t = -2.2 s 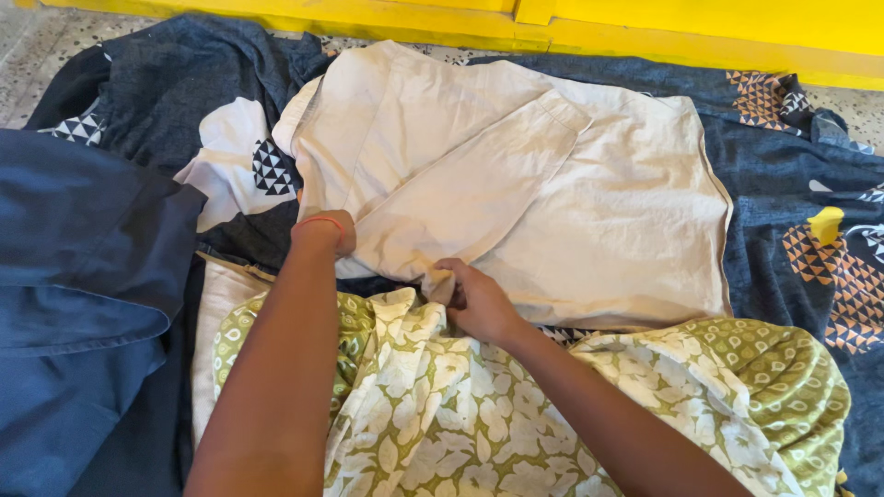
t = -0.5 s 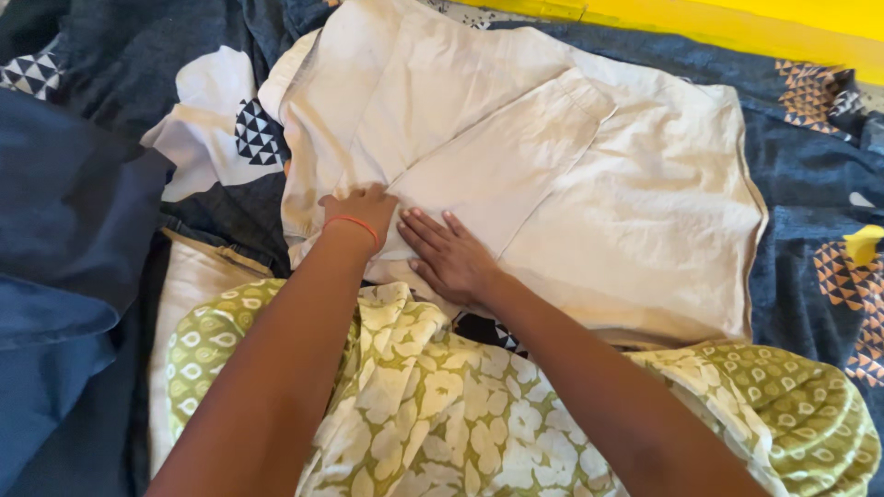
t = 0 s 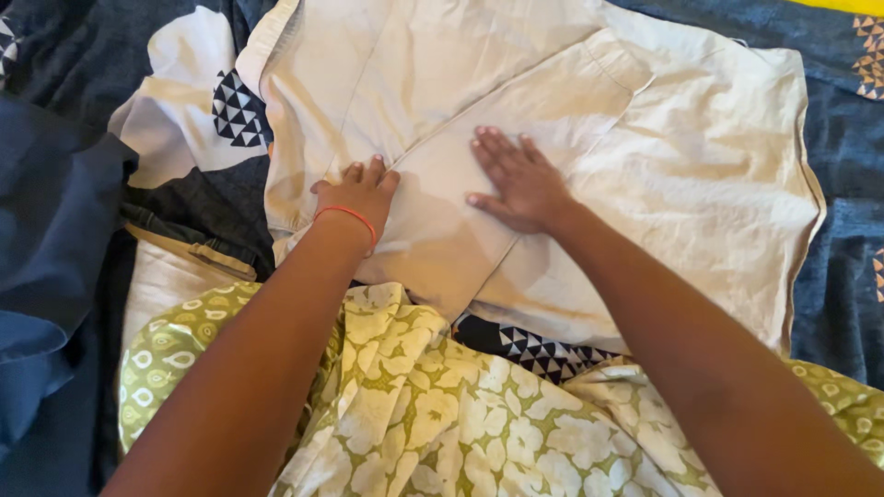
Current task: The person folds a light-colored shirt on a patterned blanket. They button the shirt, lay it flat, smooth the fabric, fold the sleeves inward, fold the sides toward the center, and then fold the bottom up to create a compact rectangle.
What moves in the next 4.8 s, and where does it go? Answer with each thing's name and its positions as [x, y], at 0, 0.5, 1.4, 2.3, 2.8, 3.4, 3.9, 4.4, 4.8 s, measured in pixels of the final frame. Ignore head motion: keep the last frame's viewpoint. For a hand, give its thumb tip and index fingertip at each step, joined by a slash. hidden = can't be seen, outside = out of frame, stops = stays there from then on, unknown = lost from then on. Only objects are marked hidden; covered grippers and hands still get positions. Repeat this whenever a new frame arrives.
cream long-sleeved shirt: [532, 152] [532, 152] [532, 152] [517, 134] [532, 159] [511, 145] [495, 158] [530, 171] [537, 182]
left hand: [360, 252]/[392, 175] [422, 215]/[436, 130] [402, 226]/[442, 114] outside [432, 145]/[430, 150] [402, 140]/[413, 138] [398, 130]/[404, 126] [391, 110]/[397, 110] [380, 137]/[395, 96]
right hand: [471, 198]/[478, 139] [483, 163]/[494, 118] [458, 96]/[465, 54] [448, 86]/[447, 50] [531, 44]/[530, 48] [296, 23]/outside outside [703, 19]/[723, 14] [623, 93]/[661, 95]

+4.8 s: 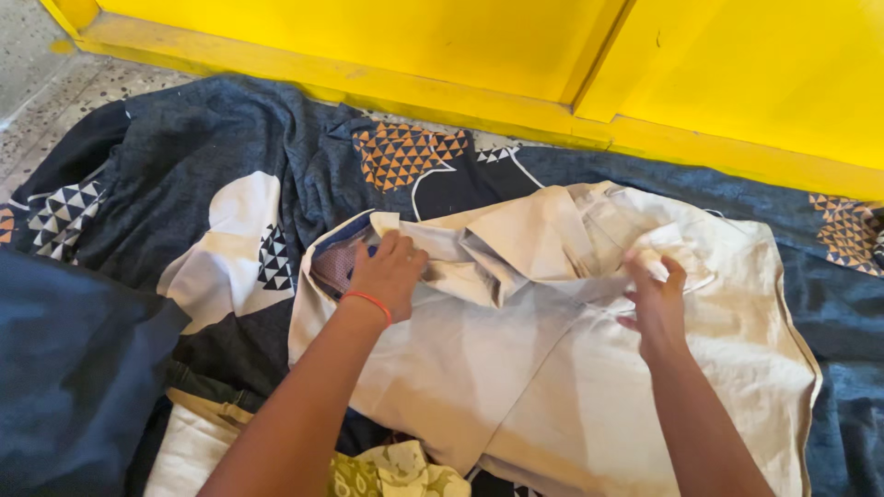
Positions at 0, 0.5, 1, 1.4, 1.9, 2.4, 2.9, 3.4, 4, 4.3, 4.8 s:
cream long-sleeved shirt: [552, 338] [558, 336] [557, 329] [548, 304] [538, 320] [545, 313] [530, 306] [528, 307] [533, 292] [535, 300] [539, 299]
left hand: [403, 300]/[419, 263] [392, 191]/[390, 182] [410, 232]/[423, 217] [376, 131]/[369, 110] [433, 247]/[438, 219] [430, 185]/[422, 188] [401, 153]/[394, 132] [397, 160]/[384, 137] [398, 142]/[381, 108] [410, 156]/[384, 125] [414, 172]/[369, 137]
right hand: [628, 265]/[663, 263] [707, 248]/[774, 237] [651, 305]/[690, 274] [686, 266]/[723, 240] [725, 339]/[794, 287] [666, 344]/[683, 315] [614, 225]/[630, 225] [712, 266]/[718, 267] [574, 165]/[600, 143] [552, 184]/[559, 177] [553, 202]/[561, 188]

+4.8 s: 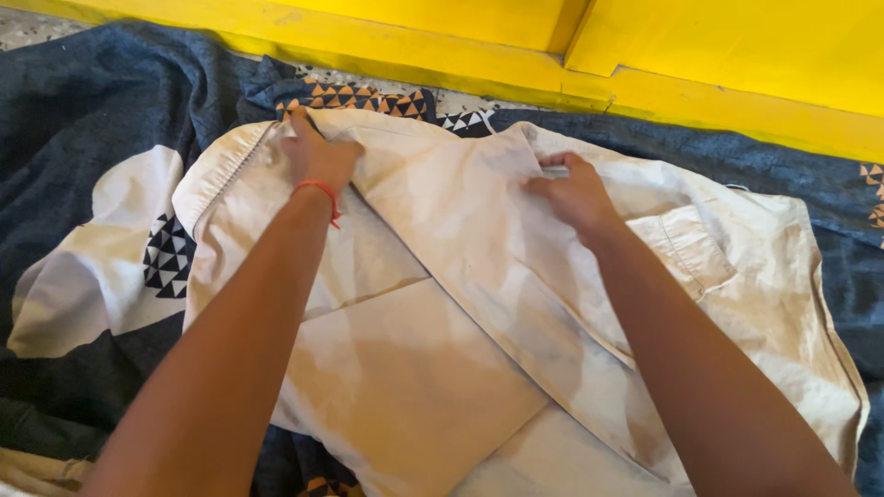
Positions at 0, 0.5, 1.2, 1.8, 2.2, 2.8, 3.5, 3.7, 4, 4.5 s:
cream long-sleeved shirt: [511, 304] [508, 306] [503, 328] [504, 308] [499, 294] [506, 308] stops
left hand: [357, 151]/[295, 107] [394, 177]/[389, 128] [531, 260]/[499, 186] [475, 162]/[492, 117] [504, 139]/[495, 126] [551, 237]/[546, 187] [557, 258]/[536, 203] [556, 260]/[533, 206] [563, 276]/[529, 213] [564, 280]/[530, 215]
right hand: [527, 190]/[537, 171] [543, 213]/[566, 177] [729, 395]/[735, 378] [558, 323]/[562, 284] [560, 323]/[576, 280] [694, 265]/[710, 260] [699, 328]/[717, 323] [711, 392]/[724, 384] [735, 416]/[738, 392] [615, 372]/[637, 313]

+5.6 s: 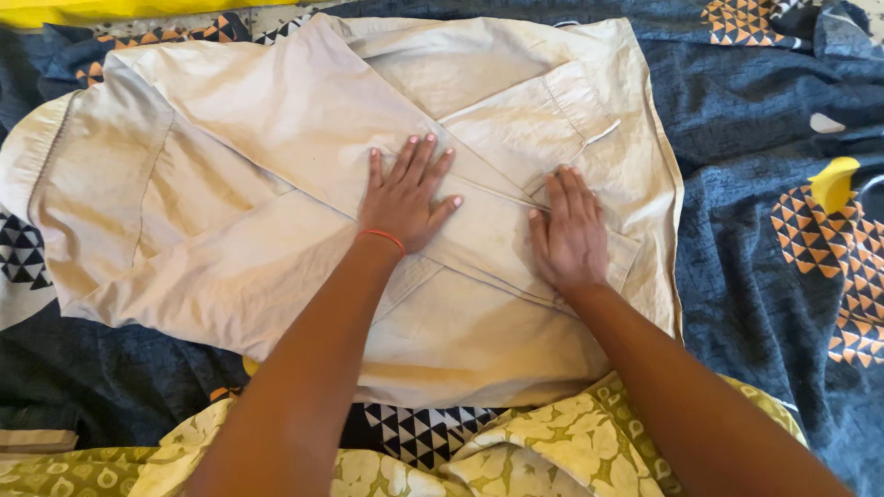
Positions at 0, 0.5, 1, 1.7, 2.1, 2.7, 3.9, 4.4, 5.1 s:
left hand: [457, 200]/[447, 149] [454, 200]/[446, 151] [455, 199]/[445, 149] [444, 201]/[442, 152] [423, 158]/[404, 114] [345, 82]/[334, 37] [393, 146]/[377, 98] [387, 133]/[366, 90] [432, 188]/[422, 140]
right hand: [535, 213]/[551, 176] [519, 221]/[566, 179] [590, 113]/[643, 110] [454, 189]/[457, 151] [451, 185]/[454, 149] [447, 179]/[448, 143] [451, 183]/[453, 147] [446, 184]/[447, 148] [478, 230]/[506, 174]

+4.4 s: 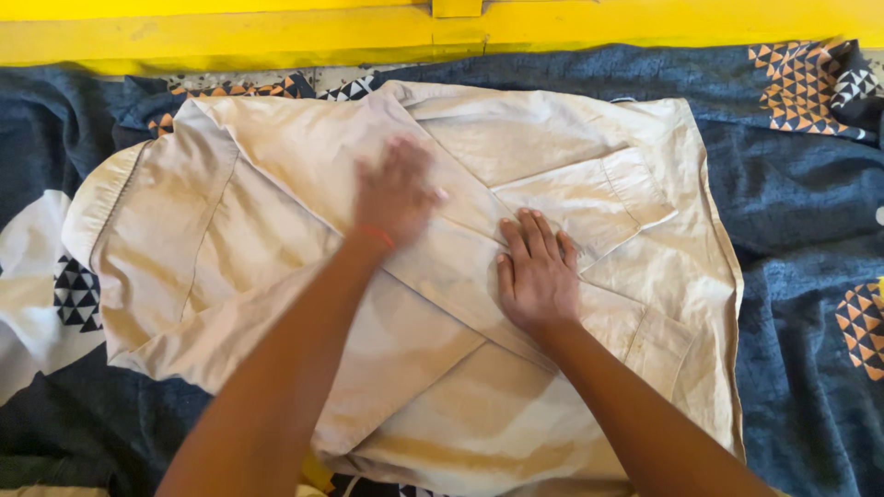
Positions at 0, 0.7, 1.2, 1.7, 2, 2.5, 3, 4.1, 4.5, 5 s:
cream long-sleeved shirt: [417, 276] [417, 276] [417, 276] [417, 276] [417, 276] [417, 276] [417, 276] [417, 276] [418, 304] [453, 333]
left hand: [442, 194]/[424, 149] [485, 257]/[478, 207] [525, 293]/[509, 239] [591, 336]/[586, 280] [504, 277]/[500, 225] [494, 264]/[493, 219] [458, 225]/[447, 183] [514, 272]/[492, 230] [603, 393]/[595, 316] [688, 490]/[693, 400]
right hand: [502, 257]/[506, 221] [531, 309]/[564, 253] [595, 319]/[633, 267] [615, 309]/[642, 267] [613, 309]/[637, 268] [495, 264]/[495, 227] [484, 264]/[498, 224] [501, 254]/[504, 216] [671, 320]/[710, 281] [683, 369]/[708, 361]

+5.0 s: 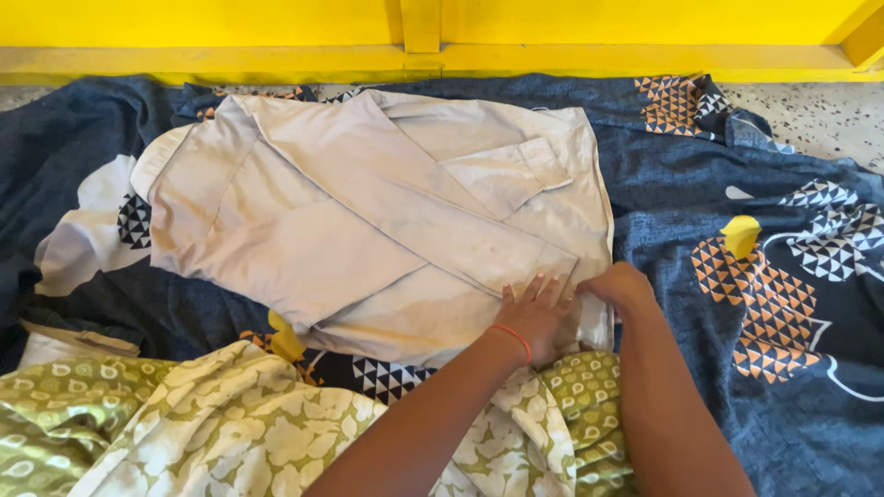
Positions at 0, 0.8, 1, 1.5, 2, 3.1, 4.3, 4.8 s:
cream long-sleeved shirt: [387, 224] [378, 222] [377, 217] [368, 196] [331, 178] [293, 210] [334, 198] [304, 172]
left hand: [561, 357]/[569, 296] [540, 288]/[549, 250] [528, 266]/[537, 238] [536, 262]/[555, 231] [481, 236]/[489, 187] [356, 297]/[352, 264] [344, 139]/[343, 136] [382, 134]/[372, 120]
right hand: [576, 288]/[603, 289] [587, 227]/[572, 232] [598, 221]/[584, 243] [583, 170]/[554, 170] [515, 119]/[528, 85] [387, 366]/[398, 341] [463, 102]/[471, 76] [450, 67]/[455, 64]

